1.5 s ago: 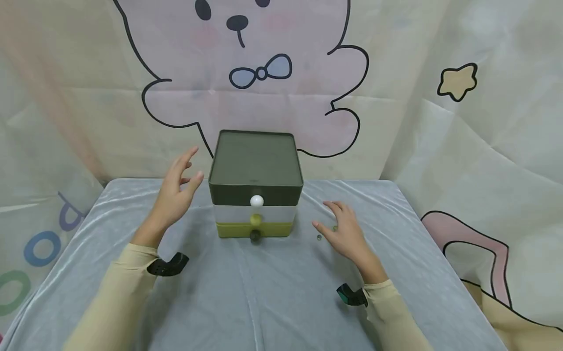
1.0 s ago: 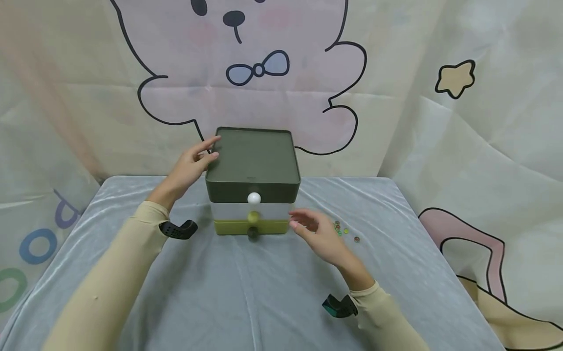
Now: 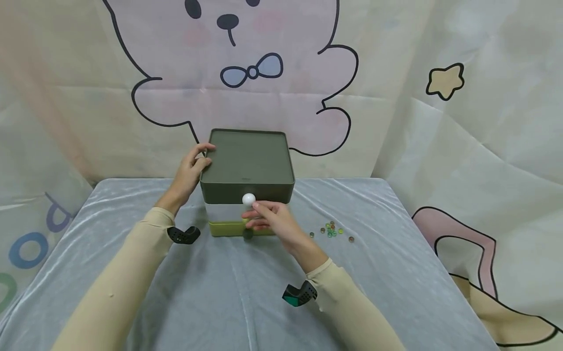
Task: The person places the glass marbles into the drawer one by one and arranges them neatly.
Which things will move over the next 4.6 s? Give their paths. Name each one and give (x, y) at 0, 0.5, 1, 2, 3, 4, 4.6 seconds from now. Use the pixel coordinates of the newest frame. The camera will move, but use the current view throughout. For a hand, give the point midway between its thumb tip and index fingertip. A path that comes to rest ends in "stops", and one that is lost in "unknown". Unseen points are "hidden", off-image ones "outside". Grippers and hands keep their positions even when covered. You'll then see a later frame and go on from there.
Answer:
dark green drawer with white knob: (248, 193) (248, 192) (247, 196) (248, 210) (247, 223) stops
right hand: (252, 206) (247, 201) (247, 206) (249, 233) (249, 255) (273, 262) (328, 233)

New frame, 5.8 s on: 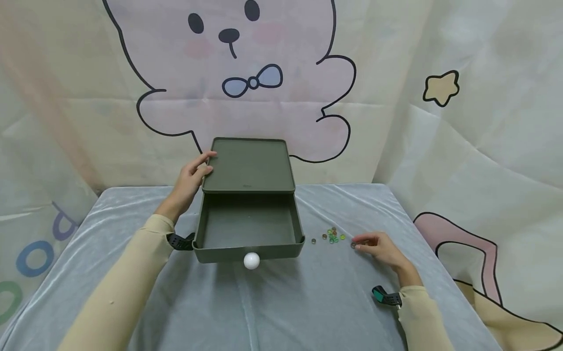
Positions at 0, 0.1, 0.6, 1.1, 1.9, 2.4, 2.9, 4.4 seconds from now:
reddish-brown glass marble: (353, 245) (353, 245) (353, 244) (354, 237) (341, 214) (330, 209) (324, 209) (292, 216)
right hand: (359, 246) (360, 247) (358, 246) (359, 239) (346, 217) (336, 212) (328, 211) (295, 220)

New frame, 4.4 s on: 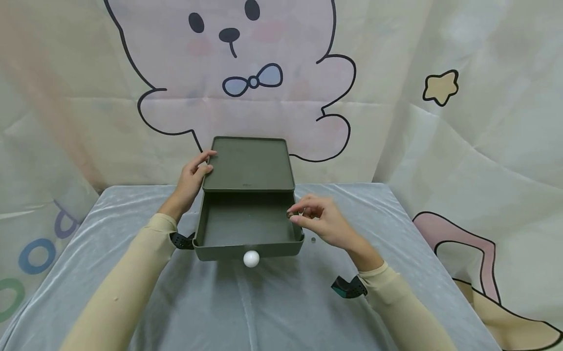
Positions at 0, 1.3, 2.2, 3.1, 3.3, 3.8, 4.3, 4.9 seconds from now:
yellow-green glass marble: (341, 236) (341, 236) (341, 236) (341, 236) (341, 236) (341, 236) (341, 236) (330, 212)
right hand: (295, 219) (314, 213) (341, 220) (345, 233) (344, 234) (345, 237) (346, 238) (335, 214)

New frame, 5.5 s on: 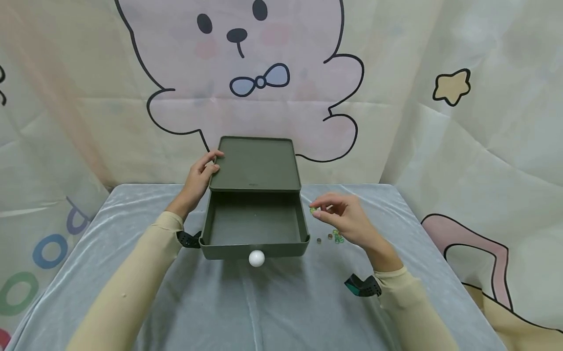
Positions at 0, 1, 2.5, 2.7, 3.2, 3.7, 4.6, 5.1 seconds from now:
yellow-green glass marble: (312, 210) (281, 228) hidden hidden hidden hidden hidden hidden
right hand: (317, 213) (285, 230) (336, 216) (335, 217) (329, 226) (326, 232) (323, 240) (324, 240)

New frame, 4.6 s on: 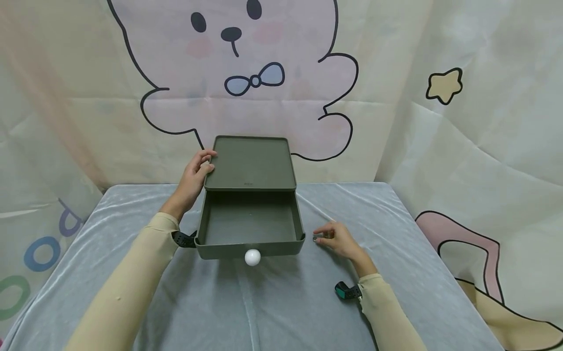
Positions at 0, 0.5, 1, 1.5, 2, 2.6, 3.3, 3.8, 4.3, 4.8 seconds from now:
dark olive glass marble: (314, 239) (314, 239) (314, 238) (315, 240) (315, 237) (318, 222) (320, 212) (317, 209) (307, 209) (292, 212)
right hand: (320, 239) (320, 238) (320, 240) (319, 241) (320, 239) (322, 225) (323, 216) (321, 213) (312, 213) (296, 217)

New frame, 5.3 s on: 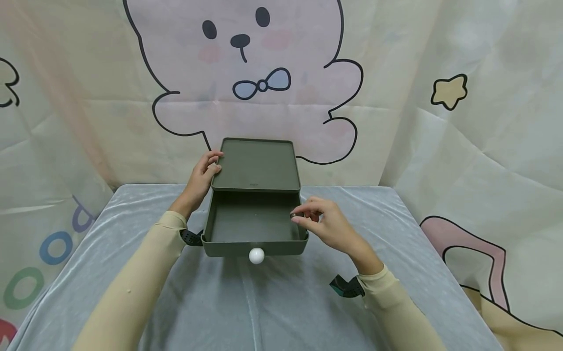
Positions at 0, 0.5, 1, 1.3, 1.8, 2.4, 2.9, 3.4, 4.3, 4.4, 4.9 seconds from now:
dark olive glass marble: (292, 215) (285, 240) stops
right hand: (296, 221) (306, 213) (320, 213) (328, 216) (336, 214) (350, 216) (348, 234) (346, 238) (346, 241) (347, 241) (352, 232)

